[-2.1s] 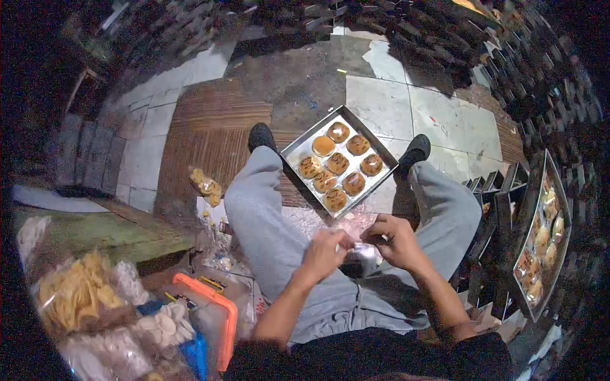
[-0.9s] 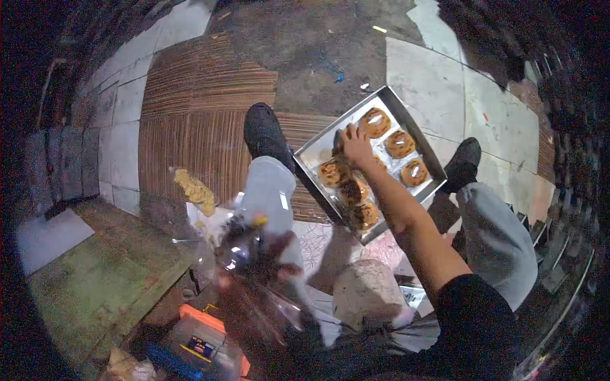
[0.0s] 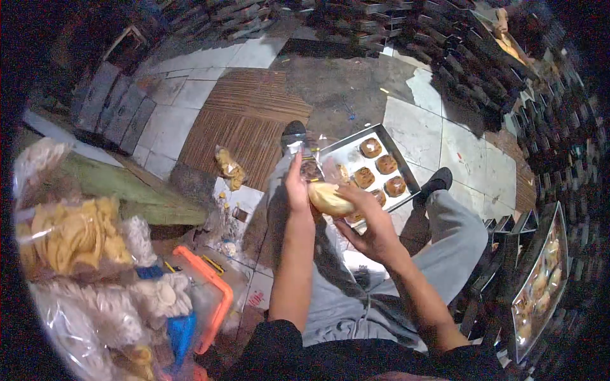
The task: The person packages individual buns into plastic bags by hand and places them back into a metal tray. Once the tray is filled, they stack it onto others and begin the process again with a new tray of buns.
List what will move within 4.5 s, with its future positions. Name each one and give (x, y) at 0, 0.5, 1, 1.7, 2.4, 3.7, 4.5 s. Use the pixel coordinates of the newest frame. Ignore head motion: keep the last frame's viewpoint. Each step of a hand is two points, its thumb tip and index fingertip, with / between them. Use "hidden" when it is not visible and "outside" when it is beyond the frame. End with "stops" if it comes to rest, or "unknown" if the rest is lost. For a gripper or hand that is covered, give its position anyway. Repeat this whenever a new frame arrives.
metal tray of wrapped buns: (367, 176) (367, 176) (367, 176) (367, 176) (367, 176) (370, 168) (562, 181)
round golden bun: (330, 198) (344, 172) (322, 182) (314, 233) (303, 229) (358, 151) (570, 124)
clear plastic bun bag: (315, 170) (346, 171) (326, 184) (317, 231) (304, 230) (358, 152) (569, 123)
left hand: (294, 152)/(310, 147) (335, 175)/(344, 169) (298, 177)/(324, 166) (293, 232)/(290, 228) (295, 244)/(287, 235) (307, 220)/(300, 207) (269, 286)/(267, 283)
right hand: (344, 223)/(343, 190) (348, 205)/(342, 186) (364, 225)/(365, 217) (349, 219)/(348, 217) (321, 221)/(315, 232) (362, 212)/(361, 215) (542, 302)/(540, 295)

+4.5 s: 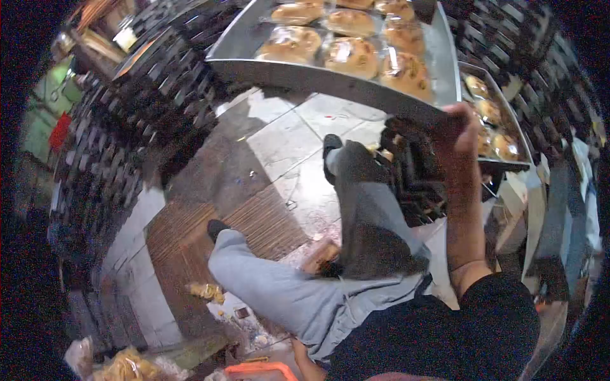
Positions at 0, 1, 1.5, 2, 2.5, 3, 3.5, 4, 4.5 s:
metal tray of wrapped buns: (343, 43) (461, 88) (461, 88) hidden hidden hidden hidden hidden hidden
round golden bun: (297, 12) (441, 66) hidden hidden hidden hidden hidden hidden hidden
clear plastic bun bag: (297, 12) (441, 66) hidden hidden hidden hidden hidden hidden hidden
small thin knife: hidden hidden hidden hidden hidden hidden (51, 202) (53, 223) (52, 229)
left hand: (297, 336)/(296, 335) (278, 260)/(276, 252) (231, 268)/(208, 261) (217, 260)/(204, 263) (79, 99)/(91, 102) (43, 202)/(54, 201) (52, 213)/(58, 212) (51, 229)/(55, 229) (38, 231)/(40, 232)
right hand: (447, 113)/(439, 113) (540, 169)/(540, 162) (281, 201)/(275, 193) (296, 224)/(298, 219) (101, 169)/(109, 184) (48, 224)/(54, 228) (47, 190)/(46, 197) (53, 217)/(54, 221) (64, 226)/(65, 228)

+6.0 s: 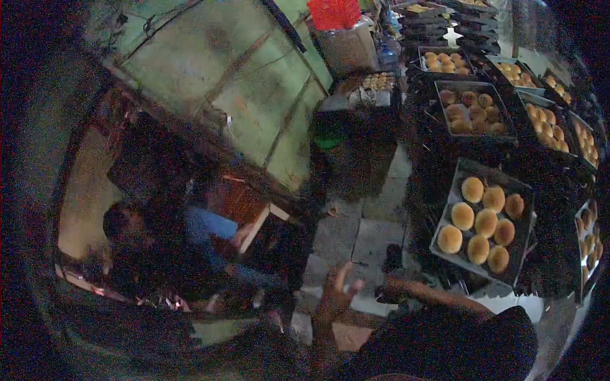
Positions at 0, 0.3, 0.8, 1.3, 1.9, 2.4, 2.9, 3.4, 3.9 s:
small thin knife: hidden hidden hidden hidden (396, 180) (400, 182) (404, 185) (466, 160) hidden
left hand: (358, 281)/(344, 262) (343, 234)/(342, 227) (203, 105)/(204, 103) (186, 109)/(192, 104) (341, 132)/(342, 132) (391, 141)/(390, 146) (402, 137)/(403, 140) (399, 145)/(397, 147) (392, 127)/(389, 129)
right hand: (381, 297)/(377, 293) (355, 232)/(353, 229) (374, 160)/(377, 159) (345, 146)/(351, 146) (380, 185)/(384, 189) (385, 237)/(381, 239) (404, 182)/(404, 188) (459, 157)/(458, 166) (462, 199)/(462, 209)

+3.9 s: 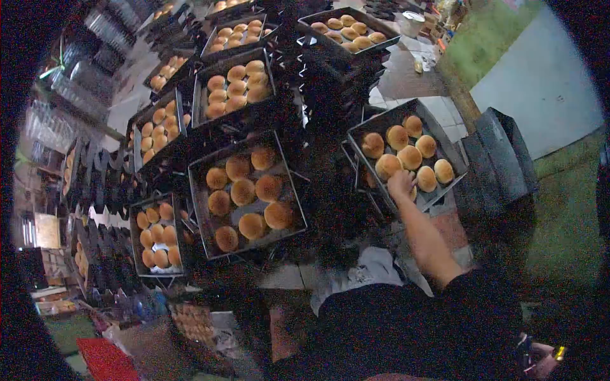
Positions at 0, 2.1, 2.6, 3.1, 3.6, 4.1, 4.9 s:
right hand: (391, 176)/(399, 173) (394, 215)/(389, 211) (370, 235)/(366, 229) (344, 241)/(341, 234) (332, 242)/(320, 236) (367, 152)/(362, 153) (341, 185)/(338, 187)

